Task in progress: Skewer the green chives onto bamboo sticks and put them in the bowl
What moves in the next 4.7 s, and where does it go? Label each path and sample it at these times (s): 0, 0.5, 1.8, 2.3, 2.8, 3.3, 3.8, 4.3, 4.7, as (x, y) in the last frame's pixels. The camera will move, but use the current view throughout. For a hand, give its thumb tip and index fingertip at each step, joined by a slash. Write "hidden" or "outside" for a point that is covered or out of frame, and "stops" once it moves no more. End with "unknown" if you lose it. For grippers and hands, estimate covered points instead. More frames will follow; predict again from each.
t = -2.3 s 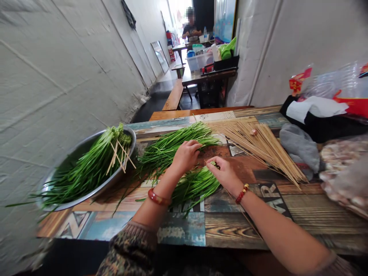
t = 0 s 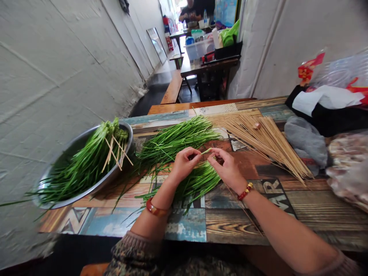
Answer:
right hand: (209, 158)/(208, 152) (210, 157)/(211, 160) (215, 168)/(215, 163) (209, 161)/(208, 158) (209, 161)/(207, 158) (209, 162)/(206, 158) (209, 162)/(206, 158) (209, 162)/(207, 159) (208, 162)/(208, 151)

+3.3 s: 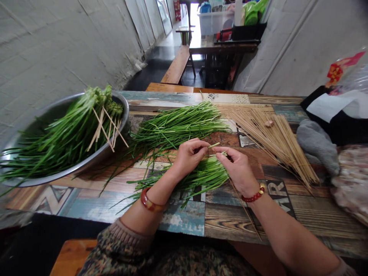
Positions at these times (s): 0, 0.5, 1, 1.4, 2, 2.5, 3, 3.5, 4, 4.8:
left hand: (208, 148)/(212, 149) (209, 149)/(213, 150) (209, 151)/(213, 150) (208, 150)/(210, 150) (209, 151)/(209, 152) (210, 152)/(210, 153) (211, 151)/(213, 152) (212, 153)/(213, 157) (211, 154)/(210, 157) (214, 159)/(205, 167)
right hand: (217, 155)/(213, 150) (217, 154)/(213, 150) (216, 155)/(213, 151) (216, 155)/(216, 143) (216, 155)/(215, 146) (216, 153)/(216, 149) (218, 151)/(217, 143) (219, 149)/(218, 141) (225, 146)/(217, 144) (215, 150)/(210, 153)

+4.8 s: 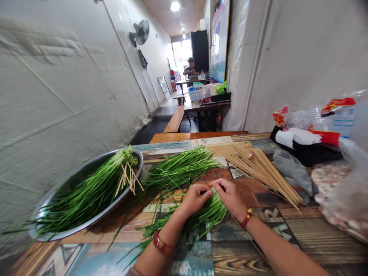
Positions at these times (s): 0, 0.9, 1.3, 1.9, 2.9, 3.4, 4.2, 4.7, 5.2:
bamboo skewer threaded with green chives: (210, 210) (176, 186) (164, 195) (164, 203) (169, 209) (173, 205) (192, 167) (176, 177) (130, 204)
left hand: (213, 191)/(208, 200) (171, 175)/(181, 169) (157, 174)/(172, 178) (158, 183)/(171, 185) (160, 184)/(171, 190) (171, 187)/(179, 184) (174, 197)/(176, 176) (180, 187)/(188, 170) (129, 216)/(144, 195)
right hand: (212, 182)/(210, 186) (199, 168)/(196, 170) (181, 171)/(182, 175) (182, 178)/(184, 182) (191, 184)/(193, 188) (195, 181)/(194, 181) (226, 150)/(221, 152) (205, 161)/(206, 161) (171, 207)/(176, 204)

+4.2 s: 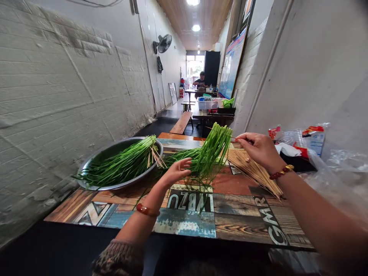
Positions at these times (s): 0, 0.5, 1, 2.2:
bamboo skewer threaded with green chives: (213, 150) (205, 152) (177, 162) (136, 155)
left hand: (194, 172)/(193, 160) (209, 157)/(210, 150) (177, 167)/(181, 161) (137, 158)/(132, 146)
right hand: (239, 139)/(234, 142) (228, 142)/(225, 145) (207, 162)/(205, 166) (151, 158)/(150, 158)

